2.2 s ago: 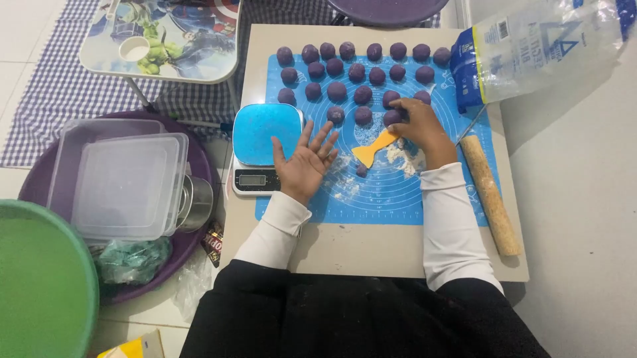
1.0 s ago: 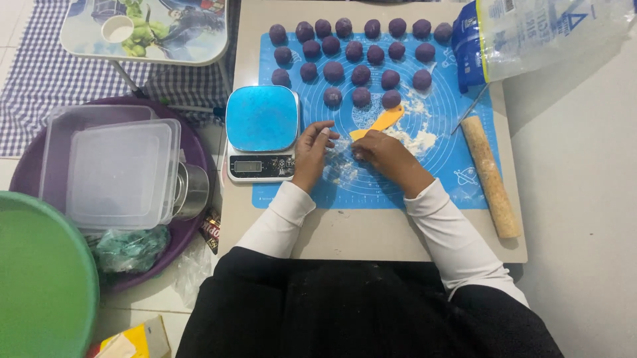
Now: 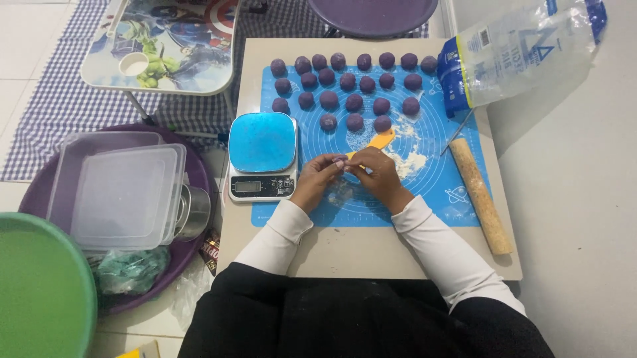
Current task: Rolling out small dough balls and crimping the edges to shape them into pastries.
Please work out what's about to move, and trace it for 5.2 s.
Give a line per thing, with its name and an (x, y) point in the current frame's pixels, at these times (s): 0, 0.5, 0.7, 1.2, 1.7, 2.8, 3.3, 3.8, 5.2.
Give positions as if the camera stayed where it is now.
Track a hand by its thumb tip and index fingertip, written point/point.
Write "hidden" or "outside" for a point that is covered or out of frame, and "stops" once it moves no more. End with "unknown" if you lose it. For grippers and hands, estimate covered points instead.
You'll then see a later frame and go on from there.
right hand: (345, 166)/(348, 166) (353, 161)/(348, 156) (407, 134)/(407, 135) (376, 147)/(380, 145) (345, 171)/(344, 165) (345, 167)/(340, 159) (349, 160)/(348, 156) (337, 173)/(338, 162) (344, 169)/(352, 156)

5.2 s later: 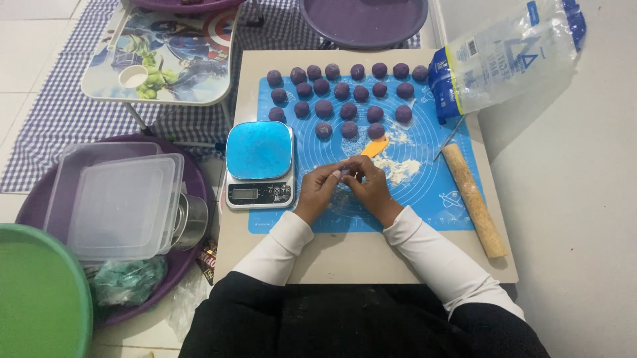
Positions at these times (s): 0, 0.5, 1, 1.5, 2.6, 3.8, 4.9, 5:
small purple dough piece: (344, 173) (348, 172) (335, 168) (333, 165) (338, 168) (343, 169) (345, 170) (338, 169)
left hand: (337, 171)/(348, 164) (345, 179)/(347, 165) (334, 168)/(338, 162) (338, 169)/(333, 159) (333, 169)/(338, 158) (343, 169)/(345, 158) (340, 171)/(342, 162) (329, 167)/(336, 158)
right hand: (338, 175)/(346, 163) (345, 167)/(342, 163) (337, 175)/(334, 166) (342, 176)/(335, 157) (335, 175)/(337, 158) (347, 173)/(352, 155) (352, 161)/(347, 171) (336, 173)/(337, 167)

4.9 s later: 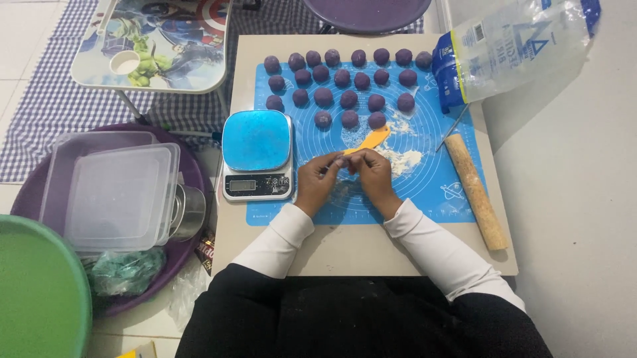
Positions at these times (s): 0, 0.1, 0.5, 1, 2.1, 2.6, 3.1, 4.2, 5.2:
small purple dough piece: (345, 161) (338, 160) (345, 162) (337, 166) (337, 164) (336, 171) (342, 170) hidden hidden
left hand: (340, 161)/(342, 152) (329, 158)/(336, 148) (341, 162)/(348, 153) (335, 161)/(345, 150) (333, 159)/(342, 149) (333, 164)/(349, 158) (338, 161)/(351, 159) (263, 155)/(331, 142) (269, 155)/(289, 138)
right hand: (352, 151)/(348, 162) (337, 164)/(338, 157) (343, 160)/(352, 154) (333, 168)/(337, 159) (337, 164)/(334, 145) (331, 171)/(329, 161) (346, 168)/(338, 154) (323, 176)/(313, 124) (280, 239)/(250, 184)

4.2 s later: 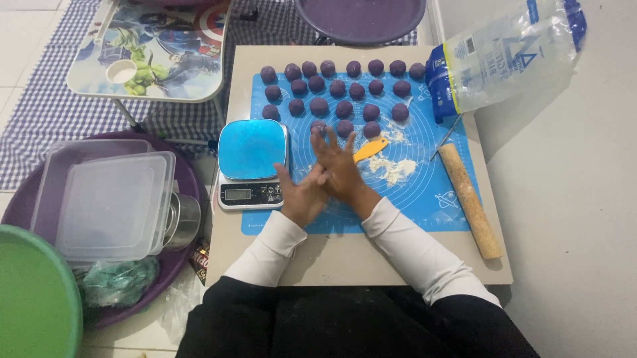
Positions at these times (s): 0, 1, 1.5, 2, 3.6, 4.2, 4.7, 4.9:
left hand: (260, 165)/(327, 153) (266, 165)/(285, 149) (239, 159)/(289, 142) (300, 162)/(319, 154) (250, 162)/(309, 145) (278, 154)/(323, 151) (290, 211)/(278, 164) (252, 159)/(308, 169)
right hand: (319, 185)/(309, 135) (277, 249)/(246, 195) (291, 193)/(273, 166) (301, 184)/(287, 140) (301, 197)/(287, 144) (305, 192)/(287, 144) (289, 206)/(272, 159) (306, 193)/(285, 144)

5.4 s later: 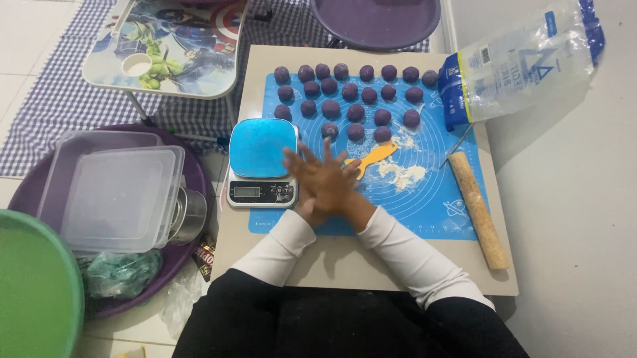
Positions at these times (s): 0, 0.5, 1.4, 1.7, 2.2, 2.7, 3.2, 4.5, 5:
small purple dough piece: hidden hidden hidden hidden (324, 174) (314, 165) (411, 130) (424, 136) (424, 136)
left hand: (290, 208)/(288, 162) (256, 154)/(307, 131) (329, 169)/(319, 153) (258, 154)/(310, 136) (300, 148)/(335, 146) (268, 150)/(320, 133) (291, 150)/(330, 141) (327, 165)/(331, 178) (329, 169)/(364, 157)
right hand: (304, 218)/(279, 165) (290, 228)/(267, 185) (304, 202)/(284, 161) (305, 189)/(292, 152) (332, 162)/(335, 121) (306, 173)/(309, 156) (404, 134)/(407, 119) (351, 168)/(359, 170) (352, 209)/(362, 148)

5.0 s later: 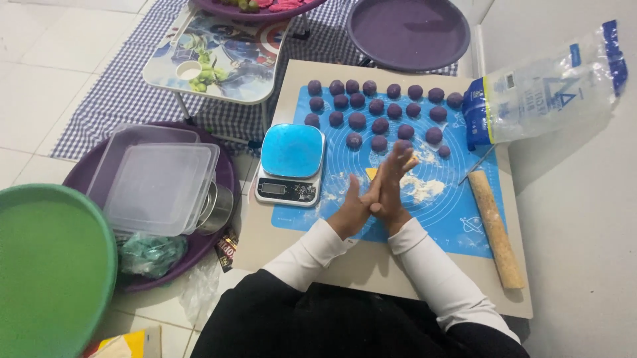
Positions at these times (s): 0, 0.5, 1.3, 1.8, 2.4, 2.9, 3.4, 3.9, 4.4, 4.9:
left hand: (352, 171)/(386, 164) (380, 184)/(388, 165) (386, 187)/(384, 169) (333, 165)/(290, 120) (294, 183)/(255, 138) (262, 168)/(263, 162) (264, 167)/(265, 160) (266, 167)/(265, 160) (260, 165)/(263, 161) (269, 157)/(266, 165)
right hand: (370, 210)/(385, 153) (384, 206)/(407, 150) (393, 153)/(381, 151) (375, 159)/(377, 168) (362, 166)/(361, 154) (274, 238)/(270, 201) (295, 219)/(300, 184) (335, 174)/(342, 163) (297, 209)/(306, 189) (299, 210)/(304, 189)

